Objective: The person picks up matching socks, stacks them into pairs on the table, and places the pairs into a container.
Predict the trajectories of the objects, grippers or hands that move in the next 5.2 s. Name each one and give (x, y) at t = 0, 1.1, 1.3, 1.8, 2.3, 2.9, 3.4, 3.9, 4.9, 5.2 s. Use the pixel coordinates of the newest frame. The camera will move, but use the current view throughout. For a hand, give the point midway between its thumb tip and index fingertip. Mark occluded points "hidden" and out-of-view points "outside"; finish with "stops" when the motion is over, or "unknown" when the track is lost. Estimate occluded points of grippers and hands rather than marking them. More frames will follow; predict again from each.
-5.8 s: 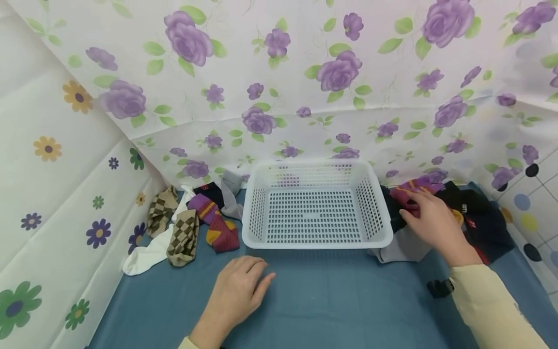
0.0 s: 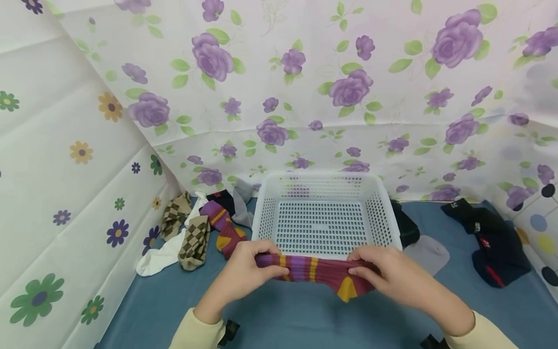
maroon sock with purple striped cuff: (324, 271) (312, 296) (314, 296) (317, 294) stops
left hand: (282, 263) (255, 266) (255, 268) (260, 270) (261, 271) (272, 272) (272, 286) (273, 285) (238, 224) (243, 230)
right hand: (343, 268) (358, 293) (357, 291) (359, 287) (362, 291) (358, 284) (357, 297) (359, 298) (356, 297) (355, 293)

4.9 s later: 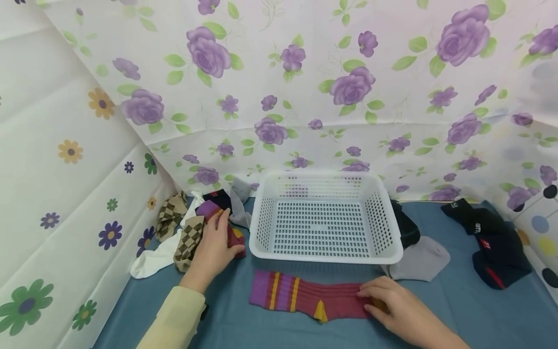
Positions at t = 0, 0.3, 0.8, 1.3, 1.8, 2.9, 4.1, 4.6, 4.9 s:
maroon sock with purple striped cuff: (225, 227) (221, 222) (220, 222) (219, 219) (234, 208) (316, 252) (336, 259) (328, 273) (325, 275)
left hand: (235, 225) (241, 231) (240, 239) (228, 232) (230, 209) (315, 253) (318, 261) (335, 268) (326, 251)
right hand: (356, 299) (355, 295) (352, 293) (350, 288) (350, 282) (330, 250) (341, 244) (335, 253) (328, 253)

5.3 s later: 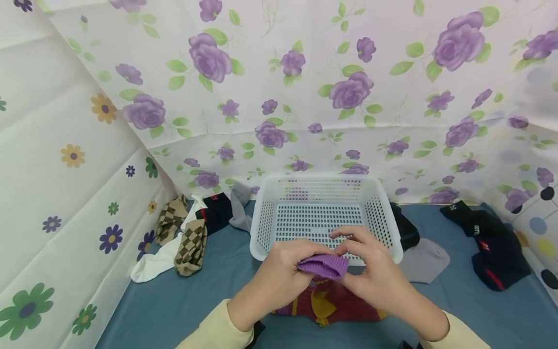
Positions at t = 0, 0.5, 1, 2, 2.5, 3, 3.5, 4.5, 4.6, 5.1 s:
maroon sock with purple striped cuff: (324, 281) (324, 265) (306, 248) (322, 292) (322, 299) stops
left hand: (328, 257) (294, 227) (255, 209) (256, 269) (256, 276) (256, 280) (254, 280) (259, 277) (259, 274) (274, 284)
right hand: (324, 264) (335, 273) (347, 263) (370, 282) (370, 292) (366, 295) (367, 291) (373, 293) (375, 291) (360, 294)

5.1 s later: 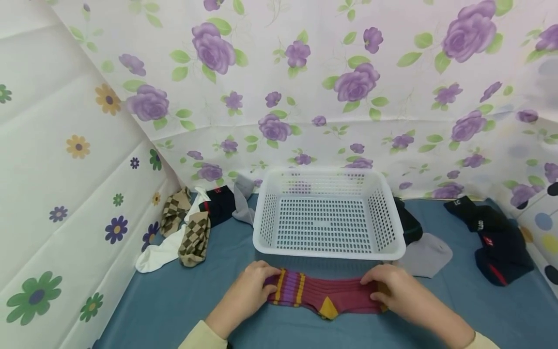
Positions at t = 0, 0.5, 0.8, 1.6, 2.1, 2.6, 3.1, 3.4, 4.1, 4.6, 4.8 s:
maroon sock with purple striped cuff: hidden hidden (324, 293) (324, 295) (324, 298) (323, 290) (324, 264) (325, 243) (322, 218) (327, 212) (330, 214)
maroon sock with purple striped cuff: (326, 295) (326, 294) (325, 294) (325, 295) (325, 299) (323, 288) (324, 263) (325, 242) (322, 217) (327, 212) (330, 213)
left hand: (277, 276) (274, 280) (269, 270) (266, 273) (267, 278) (261, 269) (254, 241) (256, 223) (259, 199) (276, 193) (278, 197)
right hand: (362, 287) (363, 294) (360, 286) (361, 285) (364, 296) (368, 287) (375, 258) (380, 236) (371, 211) (367, 201) (367, 199)

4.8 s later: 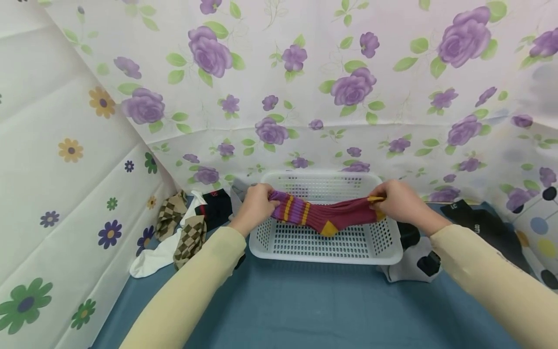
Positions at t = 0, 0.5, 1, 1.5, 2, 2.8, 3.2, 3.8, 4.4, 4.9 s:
light grey ankle sock: (410, 266) (410, 266) (410, 266) (410, 266) (410, 266) (410, 266) (410, 266) (410, 266) (405, 267) (331, 294)
left hand: (275, 200) (275, 198) (274, 199) (285, 202) (286, 218) (268, 203) (261, 242) (272, 278) (281, 284) (308, 289)
right hand: (364, 202) (356, 204) (356, 204) (346, 215) (346, 221) (372, 217) (389, 247) (395, 271) (385, 280) (352, 286)

